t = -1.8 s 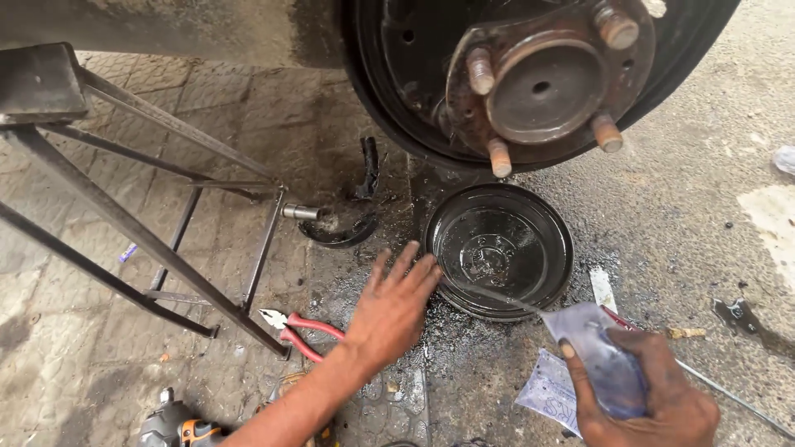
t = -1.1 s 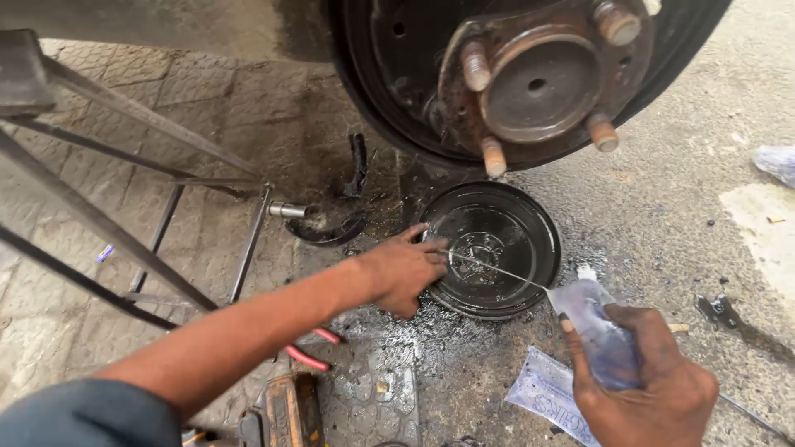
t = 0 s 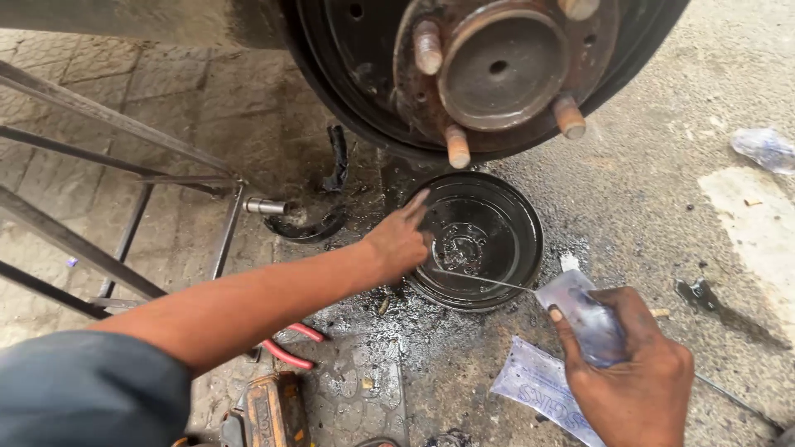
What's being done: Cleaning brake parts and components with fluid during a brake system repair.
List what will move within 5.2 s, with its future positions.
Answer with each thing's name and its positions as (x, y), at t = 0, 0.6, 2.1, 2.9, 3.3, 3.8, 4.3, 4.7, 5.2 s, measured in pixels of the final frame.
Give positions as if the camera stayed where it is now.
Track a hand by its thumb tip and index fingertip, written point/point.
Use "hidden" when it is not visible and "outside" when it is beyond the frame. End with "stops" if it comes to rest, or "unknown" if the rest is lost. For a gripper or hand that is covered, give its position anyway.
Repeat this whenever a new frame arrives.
black round brake drum: (472, 241) (475, 244) (473, 258) (471, 257) (470, 255) (485, 264) (484, 251) (479, 265) (482, 262)
punctured plastic water sachet: (586, 319) (581, 325) (574, 353) (597, 350) (620, 340) (616, 342) (658, 353) (644, 370) (624, 362)
left hand: (398, 277)/(428, 269) (406, 279)/(427, 278) (386, 278)/(414, 283) (393, 271)/(393, 270) (399, 286)/(406, 275) (464, 345)/(455, 335) (401, 301)/(444, 285) (406, 296)/(417, 286) (394, 274)/(427, 265)
right hand: (560, 318)/(589, 303) (557, 327)/(586, 313) (558, 350)/(578, 335) (569, 344)/(600, 338) (590, 344)/(613, 334) (587, 343)/(618, 339) (625, 348)/(651, 351) (624, 351)/(649, 352) (605, 350)/(629, 354)

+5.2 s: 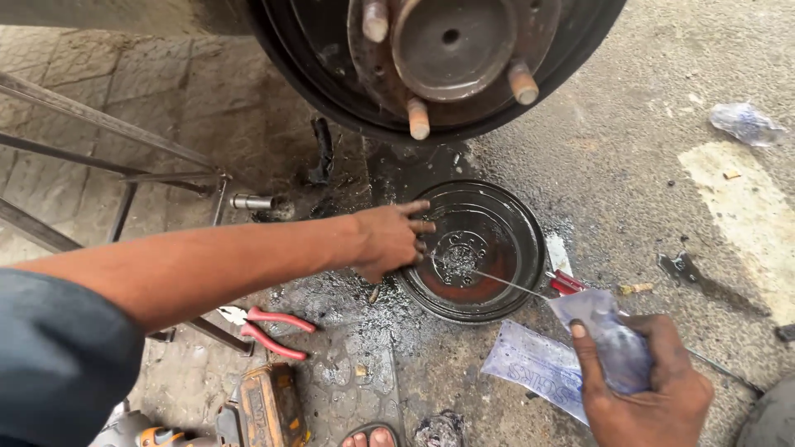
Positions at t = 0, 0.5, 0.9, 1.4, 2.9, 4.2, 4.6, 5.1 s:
black round brake drum: (471, 251) (467, 246) (472, 250) (472, 247) (475, 258) (473, 263) (474, 266) (464, 262)
punctured plastic water sachet: (609, 339) (607, 341) (624, 343) (620, 336) (606, 346) (591, 347) (600, 348) (619, 346)
left hand: (386, 267)/(419, 257) (391, 259)/(409, 254) (400, 247)/(416, 250) (396, 252)/(413, 250) (388, 271)/(423, 273) (401, 255)/(425, 255) (395, 257)/(432, 255) (393, 237)/(422, 225)
right hand: (590, 329)/(613, 331) (582, 330)/(614, 334) (603, 331)/(630, 346) (601, 321)/(626, 336) (579, 338)/(612, 344) (564, 336)/(594, 316) (577, 339)/(606, 329) (594, 333)/(623, 344)

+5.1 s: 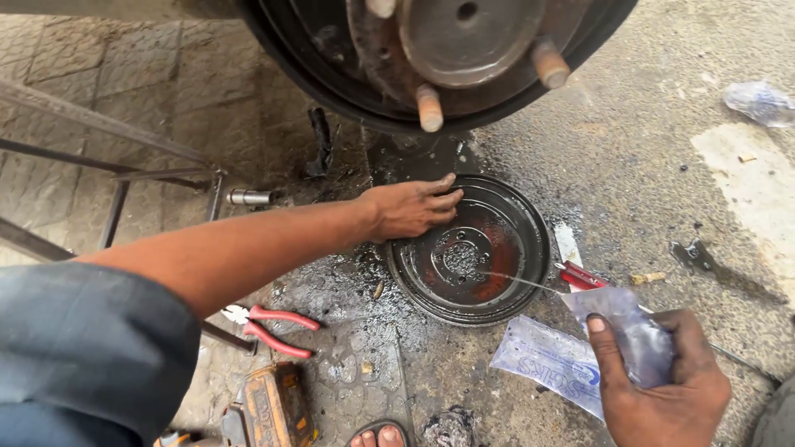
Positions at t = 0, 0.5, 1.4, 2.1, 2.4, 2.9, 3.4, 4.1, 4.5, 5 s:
black round brake drum: (468, 250) (470, 249) (477, 250) (473, 249) (470, 247) (473, 245) (488, 251) (477, 248) (474, 250) (468, 252)
punctured plastic water sachet: (629, 335) (658, 332) (674, 330) (647, 334) (632, 327) (637, 320) (641, 317) (609, 303) (620, 323) (607, 328)
left hand: (396, 225)/(425, 212) (395, 249)/(431, 219) (433, 320)/(442, 273) (389, 298)/(438, 286) (424, 344)/(451, 292) (448, 336)/(456, 288) (504, 343)/(497, 294) (426, 343)/(443, 292) (383, 326)/(431, 284) (405, 317)/(437, 285)
right hand: (603, 322)/(633, 334) (644, 319)/(670, 342) (661, 316)/(686, 341) (613, 332)/(640, 337) (611, 324)/(629, 327) (609, 324)/(621, 309) (626, 317)/(631, 312) (589, 308)/(602, 305) (597, 312)/(616, 323) (586, 321)/(604, 318)

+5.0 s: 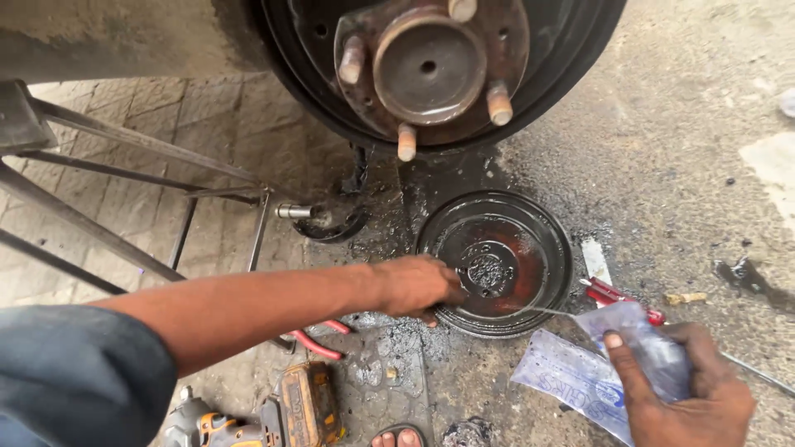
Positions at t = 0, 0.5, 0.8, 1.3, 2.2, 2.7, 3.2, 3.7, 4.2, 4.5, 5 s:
punctured plastic water sachet: (642, 349) (625, 341) (629, 340) (630, 340) (620, 354) (614, 365) (631, 374) (637, 361) (659, 361) (680, 350) (687, 338)
left hand: (430, 329)/(463, 298) (449, 331)/(436, 322) (462, 351)/(472, 320) (435, 327)/(443, 297) (453, 341)/(477, 310) (422, 308)/(465, 285) (421, 324)/(463, 295) (425, 280)/(466, 267) (416, 254)/(473, 243) (428, 245)/(470, 239) (434, 256)/(460, 239)
right hand: (618, 340)/(639, 337) (596, 342)/(611, 339) (601, 339)/(619, 336) (601, 336)/(620, 333) (588, 341)/(621, 338) (589, 352)/(612, 359) (604, 346)/(632, 357) (611, 339)/(636, 349) (641, 335)/(665, 358) (660, 331)/(677, 352) (651, 314)/(666, 332)

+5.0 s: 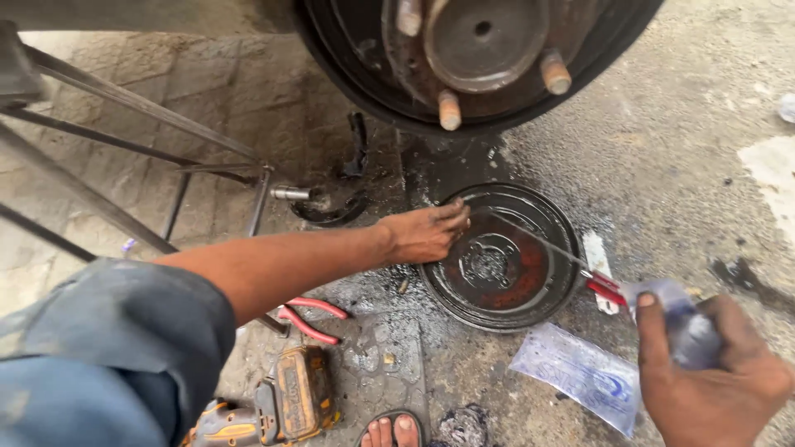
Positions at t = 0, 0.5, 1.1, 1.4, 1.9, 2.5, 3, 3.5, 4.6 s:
black round brake drum: (499, 256) (499, 254) (509, 249) (492, 244) (500, 248) (501, 247) (497, 246) (487, 244) (504, 252)
punctured plastic water sachet: (681, 327) (681, 338) (652, 342) (661, 341) (663, 350) (648, 364) (683, 364) (669, 359) hidden
left hand: (434, 243)/(460, 228) (432, 242)/(471, 240) (432, 262)/(449, 253) (412, 282)/(445, 263) (427, 307)/(458, 276) (414, 296)/(464, 268) (405, 260)/(444, 248) (397, 269)/(431, 258) (400, 282)/(458, 264)
right hand: (648, 303)/(660, 320) (663, 311)/(678, 342) (632, 322)/(648, 325) (621, 333)/(637, 335) (633, 331)/(651, 337) (624, 341)/(638, 349) (653, 342)/(668, 363) (645, 339)/(668, 369) unknown

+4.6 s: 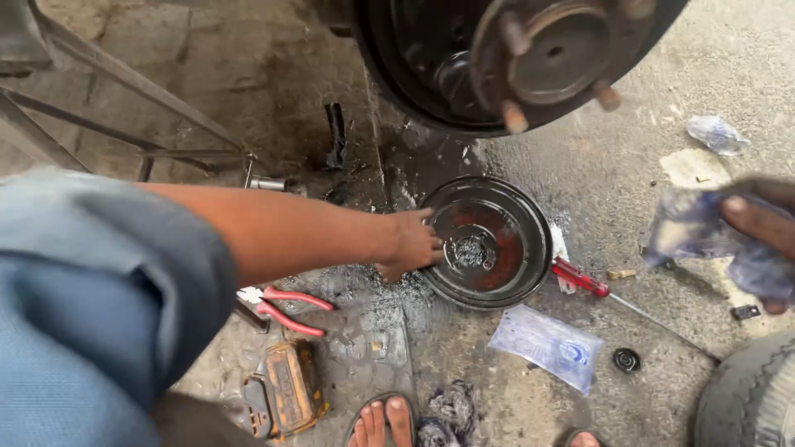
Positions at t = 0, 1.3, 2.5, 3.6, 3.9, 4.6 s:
black round brake drum: (482, 242) (469, 239) (481, 244) (449, 210) (429, 207) (453, 209)
punctured plastic water sachet: hidden (569, 264) (590, 247) (604, 281) (575, 271) (571, 249)
left hand: (388, 279)/(440, 257) (394, 264)/(420, 247) (397, 218)/(453, 207) (428, 182)/(411, 165) (412, 186)/(395, 158) (429, 192)/(433, 150)

